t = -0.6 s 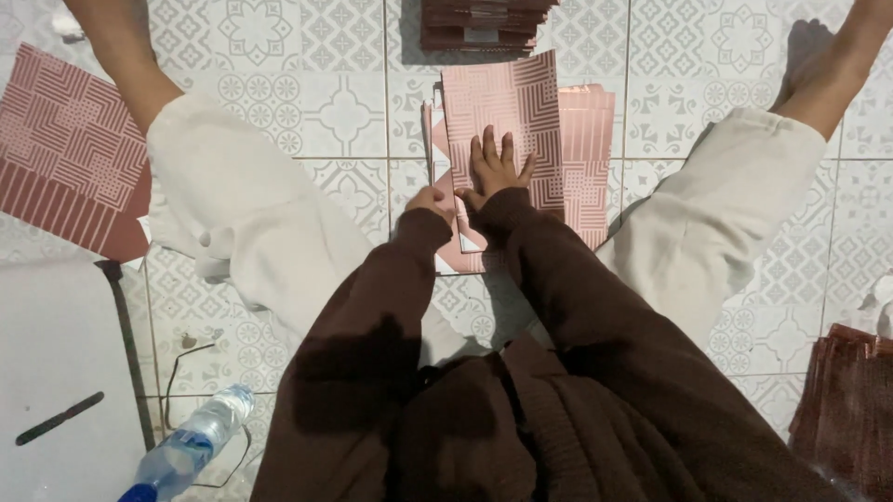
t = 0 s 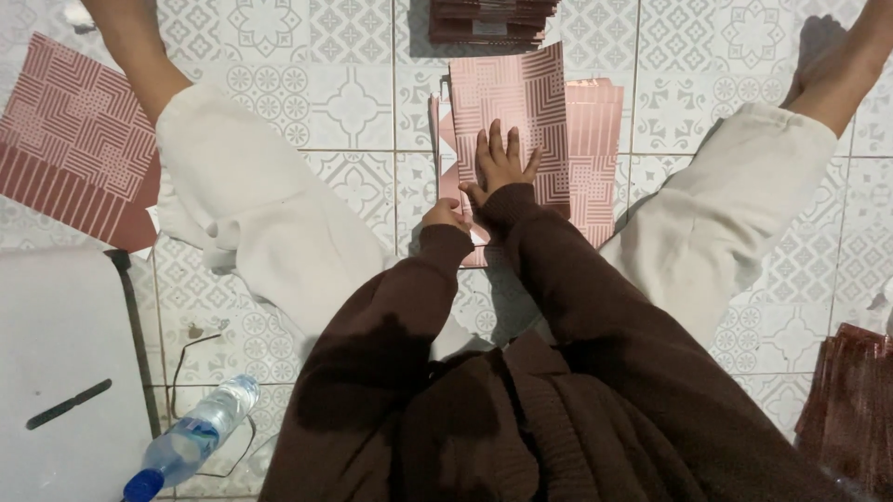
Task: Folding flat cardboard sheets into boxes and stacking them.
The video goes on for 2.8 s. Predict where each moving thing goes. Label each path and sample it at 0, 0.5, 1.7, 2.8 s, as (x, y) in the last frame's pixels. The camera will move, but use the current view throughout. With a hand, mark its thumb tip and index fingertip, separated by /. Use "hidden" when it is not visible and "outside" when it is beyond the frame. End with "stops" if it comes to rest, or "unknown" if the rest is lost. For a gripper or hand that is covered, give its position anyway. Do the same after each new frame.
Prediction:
left hand: (465, 224)/(455, 207) (462, 220)/(460, 200) (463, 226)/(466, 145) (468, 184)/(470, 141)
right hand: (460, 186)/(480, 132) (462, 186)/(482, 132) (457, 200)/(466, 159) (455, 278)/(470, 230)

